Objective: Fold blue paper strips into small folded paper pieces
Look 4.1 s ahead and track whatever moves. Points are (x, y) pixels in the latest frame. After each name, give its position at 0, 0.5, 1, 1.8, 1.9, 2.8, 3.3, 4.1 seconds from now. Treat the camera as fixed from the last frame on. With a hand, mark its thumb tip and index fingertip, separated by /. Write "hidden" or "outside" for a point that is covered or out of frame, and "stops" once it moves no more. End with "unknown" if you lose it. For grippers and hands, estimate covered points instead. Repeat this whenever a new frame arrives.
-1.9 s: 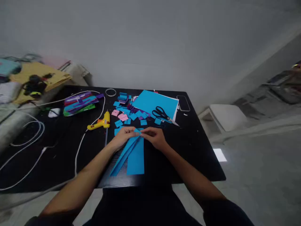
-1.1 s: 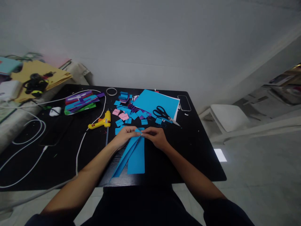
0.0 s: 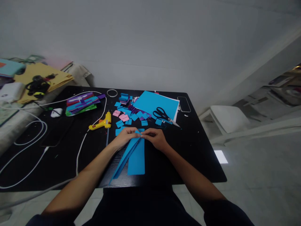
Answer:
folded blue paper strip: (126, 156) (127, 154) (128, 154) (130, 152) (131, 152) (133, 146) (139, 120) (146, 155)
left hand: (141, 135)/(139, 136) (141, 135)/(140, 136) (140, 130)/(137, 136) (142, 131)/(139, 136) (142, 132)/(139, 136) (143, 135)/(140, 140) (124, 117)/(122, 120) (143, 134)/(139, 137)
right hand: (140, 136)/(141, 135) (141, 134)/(142, 136) (141, 134)/(144, 136) (144, 132)/(146, 133) (144, 132)/(146, 133) (145, 128)/(147, 130) (157, 121)/(157, 124) (143, 134)/(143, 134)

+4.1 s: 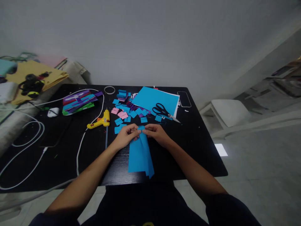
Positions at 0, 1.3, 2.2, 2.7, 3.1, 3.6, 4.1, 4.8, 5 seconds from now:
folded blue paper strip: (146, 153) (148, 155) (153, 154) (153, 154) (153, 153) (154, 153) (153, 153) stops
left hand: (143, 131)/(139, 134) (142, 133)/(142, 128) (143, 135)/(142, 131) (142, 135)/(142, 131) (143, 135)/(143, 131) (143, 135)/(143, 131) (139, 129)/(139, 130) (140, 132)/(138, 135) (139, 131)/(138, 133)

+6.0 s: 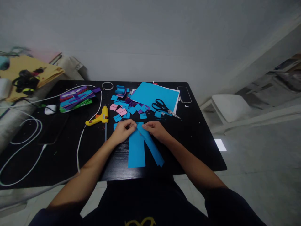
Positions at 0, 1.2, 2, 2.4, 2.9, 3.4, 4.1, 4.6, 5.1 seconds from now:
folded blue paper strip: (151, 145) (146, 141) (139, 138) stops
left hand: (137, 126)/(136, 128) (136, 132)/(135, 134) (126, 137)/(127, 137) (137, 144)/(140, 141) stops
right hand: (141, 126)/(142, 130) (137, 136)/(139, 138) (151, 138)/(147, 133) (148, 141)/(142, 140) (146, 142)/(144, 143) (145, 143)/(142, 143) (146, 142)/(143, 143) (146, 141)/(141, 140) (151, 140)/(149, 135)

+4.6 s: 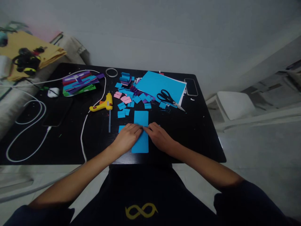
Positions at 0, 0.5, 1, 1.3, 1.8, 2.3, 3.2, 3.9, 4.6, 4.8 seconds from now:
left hand: (140, 132)/(143, 130) (140, 132)/(143, 130) (139, 132)/(146, 126) (140, 132)/(146, 126) (139, 131)/(142, 126) (132, 132)/(135, 129) (131, 133)/(136, 131) (127, 135)/(128, 132) (126, 133)/(129, 130) (125, 133)/(129, 130)
right hand: (149, 131)/(143, 130) (153, 130)/(152, 125) (159, 130)/(157, 125) (160, 129)/(155, 125) (152, 136)/(144, 128) (140, 133)/(137, 132) stops

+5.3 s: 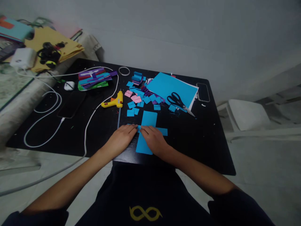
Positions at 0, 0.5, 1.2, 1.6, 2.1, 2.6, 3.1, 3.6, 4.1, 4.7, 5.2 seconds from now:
left hand: (132, 133)/(138, 130) (135, 134)/(144, 125) (133, 133)/(134, 125) (132, 134)/(133, 125) (131, 134)/(134, 125) (147, 136)/(151, 126) (144, 141)/(142, 126) (139, 139)/(136, 125) stops
right hand: (143, 133)/(139, 131) (152, 133)/(148, 130) (165, 134)/(161, 132) (141, 132)/(140, 126) (157, 133)/(157, 127) (164, 134)/(164, 128) (165, 133)/(164, 129) (147, 127)/(149, 129) (146, 124)/(149, 130) (164, 127)/(166, 134) (169, 126)/(170, 134)

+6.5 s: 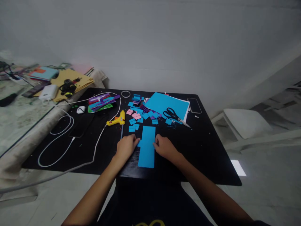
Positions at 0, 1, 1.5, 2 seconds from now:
left hand: (139, 139)/(136, 142) (144, 147)/(146, 141) (144, 150)/(145, 143) (133, 147)/(134, 141)

